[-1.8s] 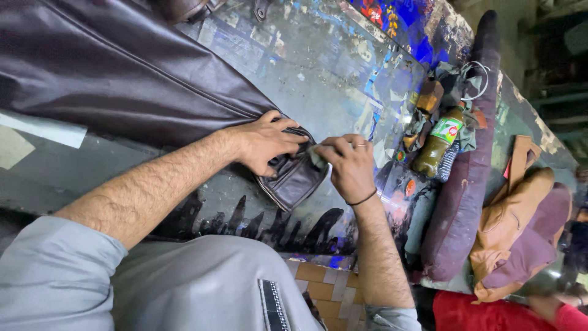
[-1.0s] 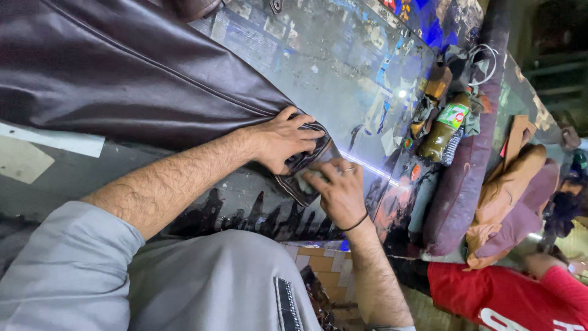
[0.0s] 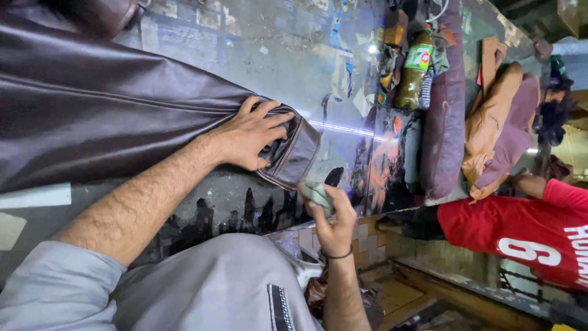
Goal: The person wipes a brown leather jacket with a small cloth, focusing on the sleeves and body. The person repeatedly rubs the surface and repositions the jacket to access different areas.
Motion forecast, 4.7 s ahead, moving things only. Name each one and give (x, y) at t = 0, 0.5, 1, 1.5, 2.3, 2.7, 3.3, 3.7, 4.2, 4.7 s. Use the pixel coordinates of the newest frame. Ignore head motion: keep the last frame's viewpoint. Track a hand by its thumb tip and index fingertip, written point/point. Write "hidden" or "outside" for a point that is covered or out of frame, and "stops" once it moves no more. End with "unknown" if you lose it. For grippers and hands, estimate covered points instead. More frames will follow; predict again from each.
brown leather jacket: (110, 106) (106, 106) (102, 109) (98, 110) (147, 92) (113, 78) (14, 89) (47, 106) (39, 109) (45, 115)
small grey-green cloth with orange stain: (316, 196) (290, 181) (331, 128) (299, 171) (312, 128) (291, 163) (313, 173) (312, 180) (298, 190) (325, 152)
left hand: (261, 166)/(280, 138) (259, 170)/(278, 140) (259, 171)/(277, 142) (252, 171)/(273, 142) (243, 153)/(259, 119) (250, 127)/(269, 113) (243, 210)/(250, 202) (275, 192)/(281, 172) (278, 194)/(278, 177) (275, 196)/(264, 169)
right hand: (317, 200)/(324, 186) (303, 191)/(298, 173) (326, 135)/(332, 121) (303, 178)/(300, 161) (315, 132)/(320, 123) (298, 167)/(285, 158) (324, 175)/(310, 157) (307, 189)/(312, 175) (304, 196)/(303, 180) (319, 159)/(326, 147)

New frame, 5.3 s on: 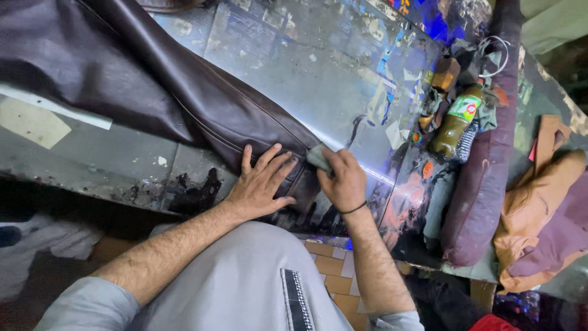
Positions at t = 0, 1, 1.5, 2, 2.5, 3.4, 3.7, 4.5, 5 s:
brown leather jacket: (129, 64) (151, 77) (132, 59) (92, 23) outside outside (85, 21) (112, 38) (141, 76)
small grey-green cloth with orange stain: (319, 158) (350, 185) (344, 179) (337, 217) (353, 217) (485, 120) (407, 173) (353, 165) (341, 187)
left hand: (291, 204)/(293, 161) (295, 205)/(296, 164) (287, 207)/(292, 164) (255, 180)/(268, 176) (277, 176)/(285, 159) outside (9, 126)/outside (207, 176)/(224, 138) (292, 186)/(314, 156)
right hand: (319, 175)/(320, 155) (347, 185)/(357, 176) (338, 185)/(349, 174) (342, 222)/(348, 207) (362, 225)/(361, 205) (480, 121)/(487, 123) (415, 172)/(425, 177) (360, 170)/(369, 163) (341, 189)/(349, 183)

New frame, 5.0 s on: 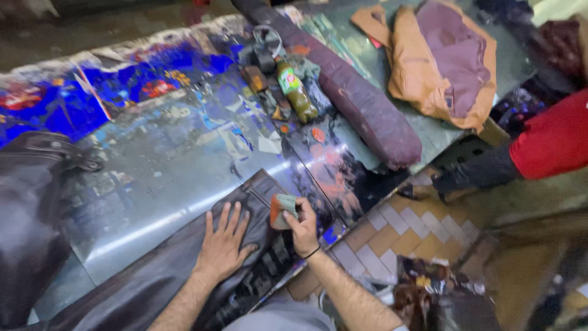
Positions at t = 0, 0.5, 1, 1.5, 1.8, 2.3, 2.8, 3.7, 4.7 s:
brown leather jacket: (64, 317) (170, 275) (156, 286) outside outside outside outside (12, 325) outside
small grey-green cloth with orange stain: (283, 211) (345, 180) (342, 164) (330, 174) (341, 178) (258, 211) (258, 225) outside (206, 291)
left hand: (255, 248)/(246, 213) (282, 232)/(265, 201) (283, 232)/(267, 200) (284, 225)/(270, 196) (245, 265)/(237, 234) (199, 321)/(199, 287) outside outside outside
right hand: (284, 213)/(285, 202) (345, 184)/(347, 174) (347, 167)/(345, 159) (338, 172)/(338, 165) (342, 175)/(344, 168) (260, 209)/(257, 197) (256, 228)/(261, 210) outside/(131, 328) (210, 288)/(198, 283)

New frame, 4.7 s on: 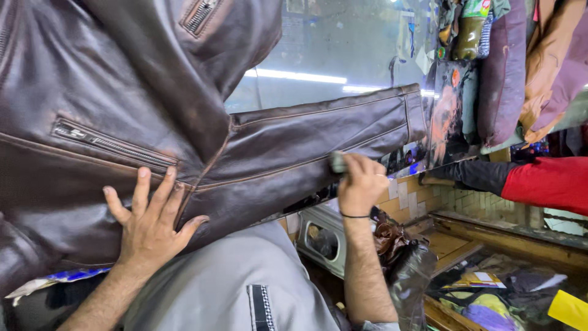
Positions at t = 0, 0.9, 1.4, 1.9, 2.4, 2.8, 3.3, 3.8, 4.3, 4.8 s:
brown leather jacket: (156, 120) (163, 149) (158, 142) (149, 135) (149, 136) (154, 135) (162, 130) (165, 124) (170, 115) (125, 93)
small grey-green cloth with orange stain: (339, 163) (373, 147) (381, 138) (410, 130) (378, 111) (393, 129) (366, 138) (372, 115) (304, 166) (250, 170)
left hand: (204, 222)/(181, 185) (169, 222)/(138, 194) (162, 220)/(138, 200) (152, 202)/(129, 180) (153, 207)/(132, 185) (166, 229)/(152, 209) (179, 223)/(149, 200) (188, 219)/(160, 192) (212, 204)/(194, 182) (220, 130)/(225, 119)
right hand: (342, 163)/(336, 154) (383, 150)/(375, 142) (399, 140)/(392, 131) (396, 134)/(404, 125) (378, 114)/(386, 109) (387, 126)/(393, 127) (353, 138)/(359, 134) (360, 125)/(366, 112) (330, 165)/(317, 161) (273, 166)/(271, 153)

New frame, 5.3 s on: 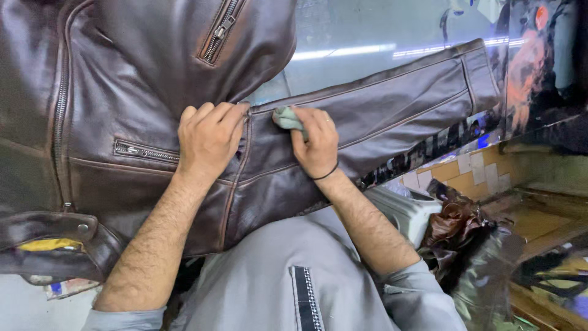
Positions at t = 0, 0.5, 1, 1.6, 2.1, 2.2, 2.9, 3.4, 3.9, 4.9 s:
brown leather jacket: (165, 106) (169, 104) (186, 113) (192, 118) (186, 105) (187, 104) (187, 115) (192, 113) (183, 122) (182, 119)
small grey-green cloth with orange stain: (288, 119) (291, 165) (300, 126) (292, 168) (283, 170) (338, 151) (284, 153) (370, 128) (286, 144) (514, 63)
left hand: (242, 119)/(246, 107) (247, 120)/(250, 112) (266, 199)/(244, 161) (271, 201)/(245, 159) (262, 196)/(244, 159) (263, 195)/(247, 162) (286, 179)/(273, 138) (281, 181)/(265, 142) (270, 180)/(250, 143) (239, 180)/(213, 160)
right hand: (285, 143)/(279, 125) (320, 155)/(302, 148) (316, 134)/(302, 128) (314, 168)/(298, 162) (310, 172)/(295, 166) (357, 149)/(345, 143) (311, 153)/(300, 143) (400, 121)/(389, 116) (301, 152)/(288, 139) (493, 71)/(509, 55)

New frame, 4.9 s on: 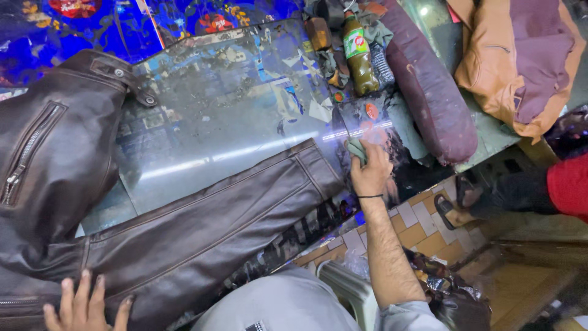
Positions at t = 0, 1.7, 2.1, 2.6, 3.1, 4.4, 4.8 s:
brown leather jacket: (60, 244) (30, 258) (22, 245) (18, 217) outside (8, 236) outside
right hand: (355, 155)/(360, 141) (336, 192)/(344, 180) (350, 174)/(350, 166) (350, 174)/(353, 171) (329, 175)/(331, 176) (335, 176)/(335, 164) (337, 166)/(332, 161)

